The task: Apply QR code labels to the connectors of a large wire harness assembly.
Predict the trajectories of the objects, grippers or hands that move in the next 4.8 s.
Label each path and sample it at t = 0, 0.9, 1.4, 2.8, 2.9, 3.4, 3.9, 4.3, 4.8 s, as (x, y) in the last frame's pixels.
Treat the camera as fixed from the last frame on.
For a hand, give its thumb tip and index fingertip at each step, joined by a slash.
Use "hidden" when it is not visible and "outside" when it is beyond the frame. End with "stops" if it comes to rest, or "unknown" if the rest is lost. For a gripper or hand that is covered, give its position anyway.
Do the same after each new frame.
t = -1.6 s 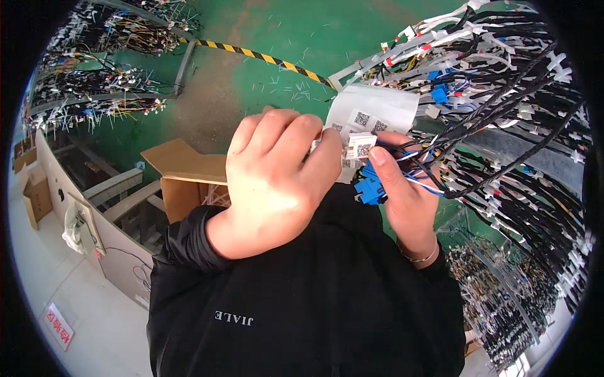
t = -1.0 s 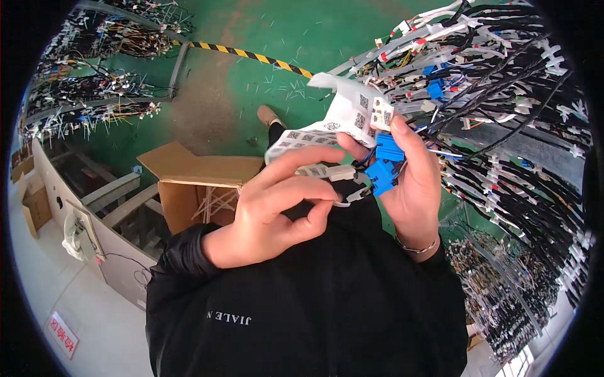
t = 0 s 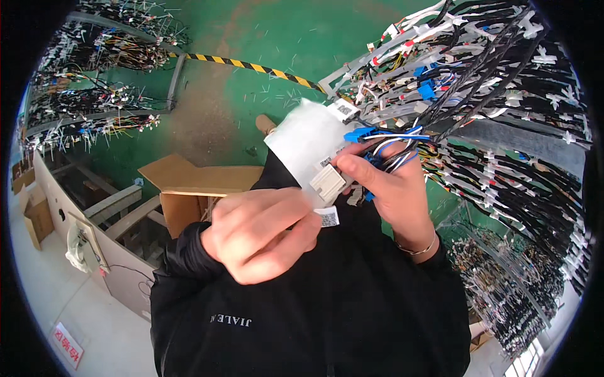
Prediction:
QR code label sheet: (306, 143) (318, 162) (319, 161) (315, 119) (314, 120) (313, 101) (330, 169) (339, 148) (332, 118)
black wire harness bunch with blue connectors: (389, 151) (391, 167) (391, 166) (392, 143) (391, 143) (414, 168) (417, 170) (412, 160) (412, 139)
small QR code sticker: (327, 218) (324, 192) (325, 191) (342, 160) (339, 163) (396, 221) (369, 206) hidden hidden
left hand: (308, 212)/(311, 216) (295, 203)/(309, 195) (295, 202)/(310, 195) (316, 167)/(308, 142) (312, 140)/(312, 136) (281, 71)/(305, 62) (375, 136)/(429, 125) (409, 131)/(412, 126) (324, 72)/(329, 70)
right hand: (344, 160)/(341, 158) (340, 176)/(338, 171) (342, 175)/(338, 169) (365, 142)/(353, 137) (364, 141)/(351, 136) (412, 183)/(392, 203) (436, 170)/(384, 190) (435, 159)/(388, 148) (403, 151)/(394, 129)

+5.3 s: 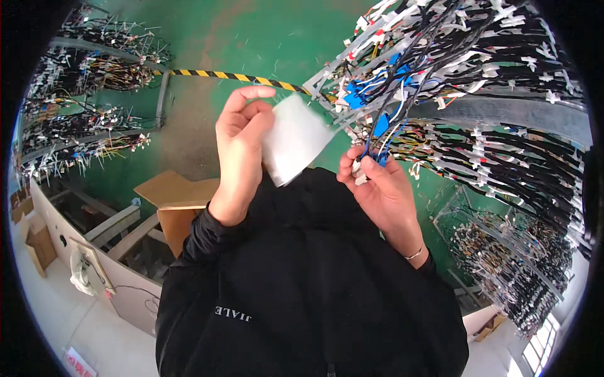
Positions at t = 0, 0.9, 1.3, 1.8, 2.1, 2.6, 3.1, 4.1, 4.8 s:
QR code label sheet: (293, 139) (312, 132) (314, 117) (318, 126) (314, 130) (308, 132) (300, 145) (305, 149) (312, 147)
black wire harness bunch with blue connectors: (385, 132) (364, 128) (365, 131) (358, 140) (362, 131) (362, 129) (360, 138) stops
small QR code sticker: hidden (310, 134) (308, 135) (304, 138) (301, 141) (311, 157) (336, 197) (335, 194) (338, 186)
left hand: (270, 110)/(277, 98) (284, 143)/(283, 114) (298, 152)/(302, 139) (296, 152)/(298, 142) (298, 154)/(292, 143) (280, 172)/(293, 161) (305, 197)/(324, 200) (317, 193)/(327, 200) (305, 190)/(327, 182)
right hand: (370, 161)/(352, 152) (347, 146)/(324, 146) (338, 151)/(321, 148) (328, 159)/(320, 148) (337, 152)/(318, 148) (337, 151)/(319, 154) (333, 169)/(325, 180) (335, 169)/(328, 181) (340, 162)/(340, 180)

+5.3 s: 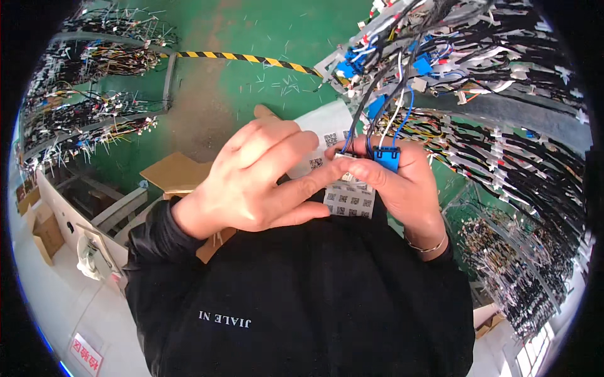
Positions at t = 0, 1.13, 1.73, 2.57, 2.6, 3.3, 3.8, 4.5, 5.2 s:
QR code label sheet: (327, 139) (309, 124) (316, 116) (329, 104) (330, 104) (329, 109) (307, 124) (309, 136) (329, 176)
black wire harness bunch with blue connectors: (382, 127) (374, 110) (377, 106) (376, 115) (376, 116) (377, 114) (379, 103) (384, 104) (380, 111)
small QR code sticker: hidden hidden hidden hidden hidden (314, 121) (265, 109) (262, 120) (353, 121)
left hand: (318, 212)/(328, 168) (296, 142)/(300, 129) (299, 143)/(298, 129) (301, 136)/(302, 123) (303, 138)/(304, 123) (300, 136)/(300, 123) (251, 111)/(256, 104) (266, 135)/(268, 130) (341, 109)/(345, 121)
right hand: (349, 162)/(337, 156) (337, 142)/(329, 130) (342, 129)/(327, 123) (336, 141)/(330, 130) (337, 142)/(331, 130) (343, 139)/(330, 126) (345, 129)/(329, 119) (350, 132)/(332, 124) (342, 141)/(337, 130)

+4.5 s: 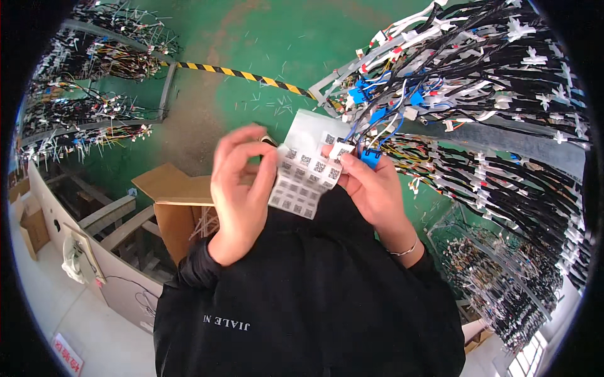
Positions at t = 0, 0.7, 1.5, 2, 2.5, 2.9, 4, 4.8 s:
QR code label sheet: (310, 158) (326, 196) (312, 169) (320, 179) (315, 205) (359, 144) (308, 171) (306, 169)
black wire harness bunch with blue connectors: (379, 132) (376, 139) (376, 141) (367, 166) (335, 134) (330, 113) (365, 169) (362, 164)
small QR code sticker: (269, 141) (354, 148) (330, 106) (353, 166) (321, 143) (325, 132) (356, 202) (356, 196)
left hand: (272, 156)/(274, 151) (344, 137)/(346, 147) (317, 98)/(329, 106) (340, 170)/(343, 157) (315, 133)/(314, 133) (316, 123)/(315, 127) (333, 216)/(342, 205) (341, 202)/(344, 201)
right hand: (348, 156)/(331, 148) (340, 164)/(335, 154) (362, 180)/(334, 161) (340, 192)/(324, 176) (327, 168)/(309, 164) (325, 178)/(326, 157) (368, 212)/(343, 181) (361, 211)/(342, 179)

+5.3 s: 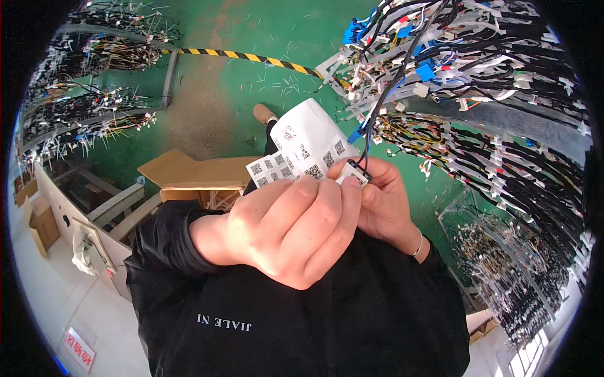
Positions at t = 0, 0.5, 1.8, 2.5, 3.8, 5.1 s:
QR code label sheet: (307, 146) (321, 131) (255, 126) (303, 111) (308, 131) (384, 78)
black wire harness bunch with blue connectors: (363, 141) (371, 129) (354, 82) (359, 62) (351, 69) (384, 20)
small QR code sticker: (357, 179) (367, 167) hidden hidden hidden hidden
left hand: (332, 187)/(345, 178) (333, 193)/(357, 165) (247, 118)/(233, 77) (350, 81)/(365, 66) (349, 91)/(347, 94) (399, 33)/outside
right hand: (364, 195)/(339, 162) (372, 182)/(343, 154) (368, 108)/(349, 100) (371, 89)/(350, 75) (351, 107)/(341, 106) (419, 143)/(416, 133)

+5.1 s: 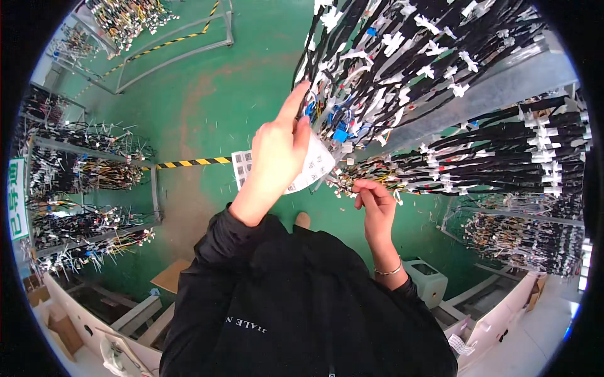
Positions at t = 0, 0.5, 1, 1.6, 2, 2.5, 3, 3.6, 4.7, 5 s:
QR code label sheet: (307, 162) (294, 144) (288, 149) (310, 164) (313, 167) (298, 188) (310, 218) (309, 231) (296, 198) (304, 177)
black wire harness bunch with blue connectors: hidden hidden (357, 98) (347, 119) (338, 122) (333, 156) (363, 186) (375, 198) (394, 214) (400, 222)
left hand: (304, 123)/(302, 89) (299, 104)/(295, 88) (360, 108)/(354, 96) (342, 130)/(338, 119) (337, 131)/(344, 112) (335, 153)/(342, 145) (346, 179)/(358, 164) (343, 179)/(346, 172) (337, 120)/(324, 134) (328, 83)/(324, 103)
right hand: (364, 189)/(357, 183) (363, 193)/(357, 186) (356, 201)/(350, 195) (394, 150)/(429, 127) (399, 106)/(412, 109) (408, 222)/(393, 213) (381, 209)/(378, 163) (376, 172)/(349, 171) (382, 215)/(360, 185) (378, 213)/(362, 193)

